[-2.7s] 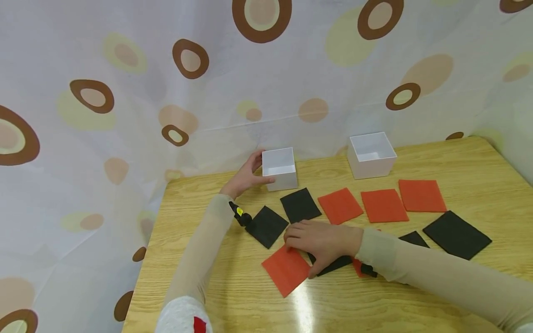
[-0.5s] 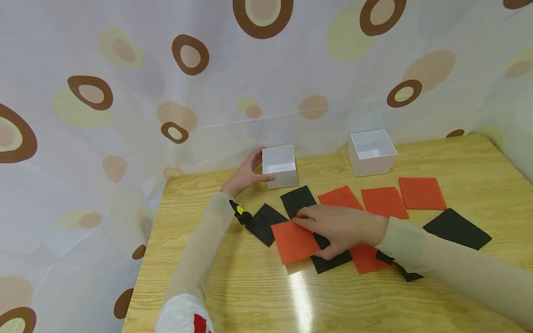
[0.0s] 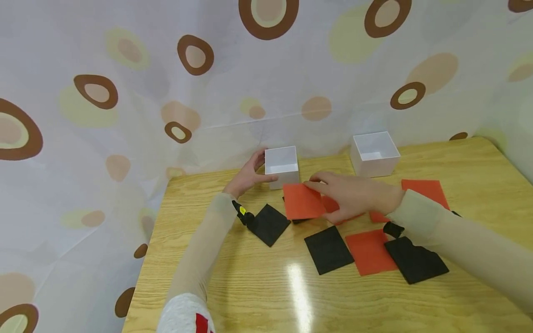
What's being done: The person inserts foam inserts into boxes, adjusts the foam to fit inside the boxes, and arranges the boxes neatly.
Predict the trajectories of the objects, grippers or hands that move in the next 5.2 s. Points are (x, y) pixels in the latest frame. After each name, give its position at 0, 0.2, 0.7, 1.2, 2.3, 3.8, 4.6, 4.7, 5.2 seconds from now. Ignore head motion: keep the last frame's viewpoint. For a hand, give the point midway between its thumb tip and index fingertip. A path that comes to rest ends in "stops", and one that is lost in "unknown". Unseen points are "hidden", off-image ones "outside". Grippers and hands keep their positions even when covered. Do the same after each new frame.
red square foam insert: (304, 201) (303, 187) (295, 162) (284, 155) (280, 159) stops
right hand: (318, 199) (317, 186) (309, 163) (298, 156) (291, 160) (291, 165) (284, 173) stops

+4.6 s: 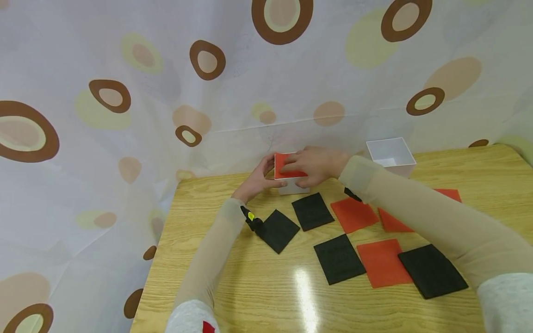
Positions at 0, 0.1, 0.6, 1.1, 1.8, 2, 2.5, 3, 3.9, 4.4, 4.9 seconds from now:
right hand: (294, 178) (294, 178) (295, 181) (298, 181) (295, 183) (295, 183) (295, 184) (296, 184) (319, 180) (341, 189) (359, 204)

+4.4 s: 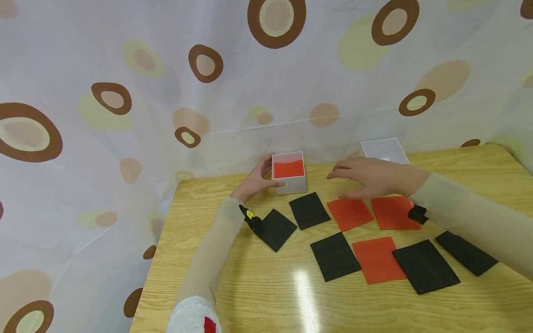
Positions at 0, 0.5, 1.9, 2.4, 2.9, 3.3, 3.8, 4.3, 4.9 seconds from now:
red square foam insert: (350, 213) (350, 213) (349, 212) (350, 212) (350, 211) (351, 209) (350, 206) (344, 193) (332, 177)
right hand: (336, 188) (354, 203) (357, 209) (357, 211) (358, 209) (358, 208) (358, 205) (353, 192) (342, 177)

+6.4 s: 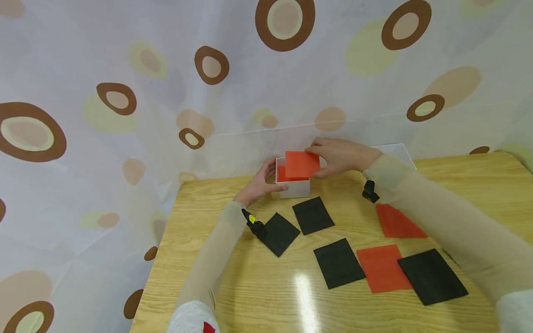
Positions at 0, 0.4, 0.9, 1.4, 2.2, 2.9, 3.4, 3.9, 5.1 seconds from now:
red square foam insert: (302, 165) (294, 166) (292, 167) (292, 169) (291, 169) stops
right hand: (315, 165) (306, 166) (304, 167) (304, 168) (297, 175) (296, 183) (297, 185) (298, 187) (303, 183)

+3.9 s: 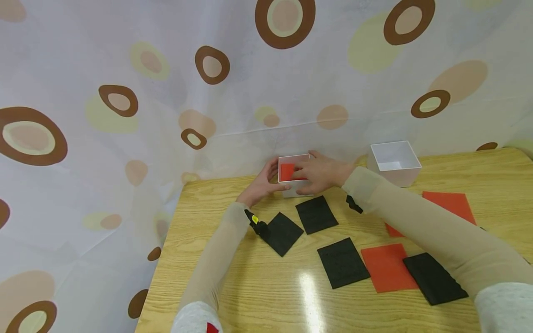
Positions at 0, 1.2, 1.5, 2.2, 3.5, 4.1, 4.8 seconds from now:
right hand: (300, 187) (305, 182) (316, 183) (353, 198) (397, 244) (398, 263) (396, 264)

